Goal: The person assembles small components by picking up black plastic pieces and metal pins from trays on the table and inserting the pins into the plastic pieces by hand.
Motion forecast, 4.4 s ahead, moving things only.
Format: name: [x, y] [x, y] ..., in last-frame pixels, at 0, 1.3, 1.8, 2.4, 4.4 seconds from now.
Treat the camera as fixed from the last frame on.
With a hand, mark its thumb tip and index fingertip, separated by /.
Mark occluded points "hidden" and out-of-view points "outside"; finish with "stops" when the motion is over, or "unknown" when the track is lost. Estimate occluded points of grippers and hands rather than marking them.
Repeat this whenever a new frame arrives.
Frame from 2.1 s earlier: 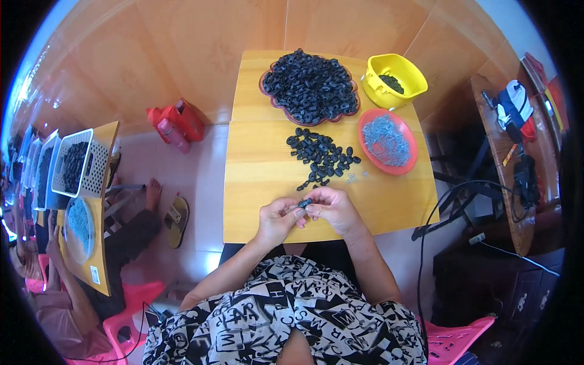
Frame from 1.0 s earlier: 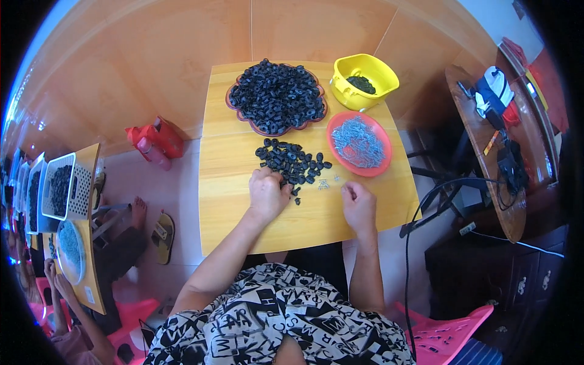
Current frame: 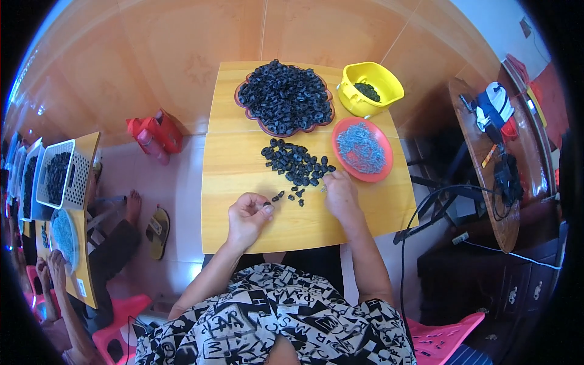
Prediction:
black oval plastic piece: [266, 204] [273, 216] [275, 222] [262, 210] [272, 217]
left hand: [271, 208]/[267, 205] [270, 218]/[270, 210] [275, 226]/[276, 219] [257, 213]/[260, 208] [274, 220]/[277, 217]
right hand: [331, 189]/[328, 186] [285, 218]/[284, 216] [284, 226]/[284, 223] [302, 194]/[299, 191] [282, 216]/[282, 211]

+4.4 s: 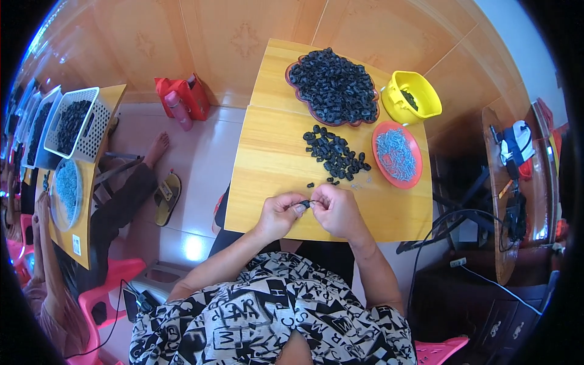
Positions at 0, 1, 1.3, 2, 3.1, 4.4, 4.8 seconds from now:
left hand: [305, 207]/[308, 204] [305, 206]/[308, 203] [305, 207]/[308, 204] [305, 216]/[311, 210] [311, 214]/[315, 197] [317, 169]/[324, 162] [344, 179]/[345, 171]
right hand: [315, 204]/[316, 199] [314, 203]/[318, 202] [311, 206]/[316, 204] [313, 213]/[314, 212] [316, 205]/[313, 204] [383, 192]/[383, 192] [355, 189]/[358, 182]

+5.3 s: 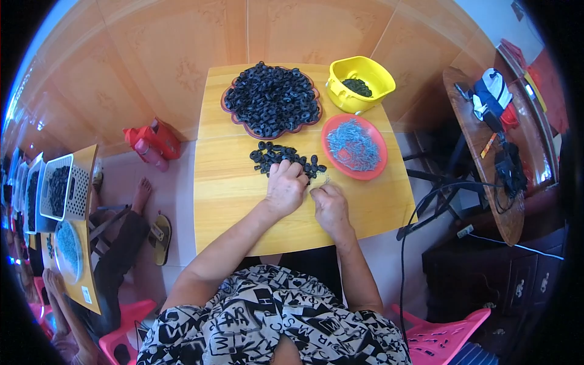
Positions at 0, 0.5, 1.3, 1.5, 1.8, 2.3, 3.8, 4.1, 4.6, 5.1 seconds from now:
black oval plastic piece: hidden [273, 202] [260, 209] [261, 208] [262, 209] [258, 208] [258, 211] [259, 216] [261, 222] [266, 231]
small metal pin: hidden hidden hidden hidden hidden hidden [283, 214] [264, 216] [266, 220] hidden
left hand: [304, 188]/[304, 185] [273, 204]/[273, 196] [262, 212]/[263, 208] [262, 211]/[264, 206] [262, 212]/[264, 207] [259, 213]/[262, 205] [254, 214]/[258, 204] [254, 220]/[258, 210] [264, 227]/[261, 212] [266, 236]/[266, 227]
right hand: [319, 198]/[315, 194] [315, 191]/[313, 188] [339, 182]/[339, 177] [324, 178]/[323, 172] [325, 179]/[323, 175] [367, 186]/[365, 183] [286, 218]/[284, 211] [271, 217]/[268, 213] [271, 219]/[266, 215] [272, 231]/[274, 230]

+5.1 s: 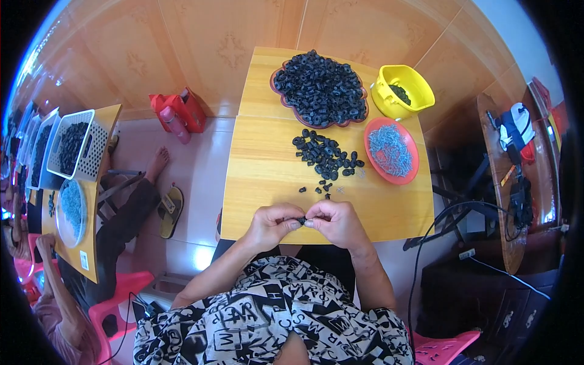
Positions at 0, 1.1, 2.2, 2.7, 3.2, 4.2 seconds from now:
black oval plastic piece: [302, 220] hidden [292, 213] [293, 218] [296, 222] [295, 212]
right hand: [309, 221]/[311, 220] [326, 178]/[330, 175] [302, 215]/[300, 210] [301, 218]/[302, 218] [302, 222]/[303, 220] [301, 213]/[299, 212]

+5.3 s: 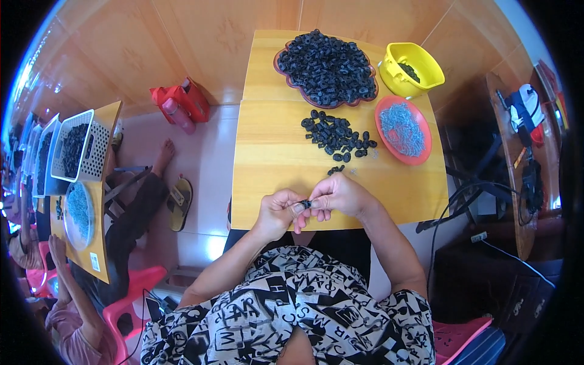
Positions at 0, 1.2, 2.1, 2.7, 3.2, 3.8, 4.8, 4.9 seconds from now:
red plate of metal pins: [402, 130] [402, 130] [402, 130] [402, 130] [404, 130] [404, 134] [399, 143] [400, 143]
left hand: [303, 204]/[306, 205] [300, 201]/[307, 192] [301, 204]/[303, 193] [304, 205]/[305, 189] [304, 207]/[306, 194] [372, 175]/[378, 155] [360, 172]/[362, 161] [360, 172]/[362, 162]
right hand: [313, 206]/[315, 209] [316, 197]/[314, 199] [311, 194]/[309, 196] [431, 87]/[428, 93] [398, 167]/[404, 158] [397, 169]/[403, 163] [394, 180]/[400, 174] [394, 182]/[400, 175]

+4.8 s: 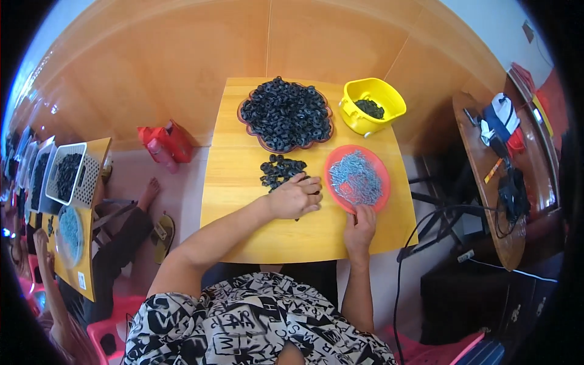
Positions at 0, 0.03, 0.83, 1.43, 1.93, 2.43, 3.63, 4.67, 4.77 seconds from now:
black oval plastic piece: hidden hidden hidden hidden [271, 224] [261, 232] [255, 229] [250, 229] [249, 226]
left hand: [317, 210]/[319, 200] [317, 210]/[319, 200] [269, 218]/[269, 211] [269, 217]/[269, 212] [273, 239]/[271, 226] [263, 239]/[266, 232] [255, 233]/[259, 230] [253, 231]/[252, 226] [252, 230]/[251, 225]
right hand: [353, 215]/[358, 208] [353, 216]/[358, 209] [300, 209]/[301, 200] [291, 206]/[294, 204] [273, 225]/[274, 221] [313, 228]/[315, 221] [288, 221]/[284, 215] [347, 193]/[348, 191] [349, 191]/[349, 189]

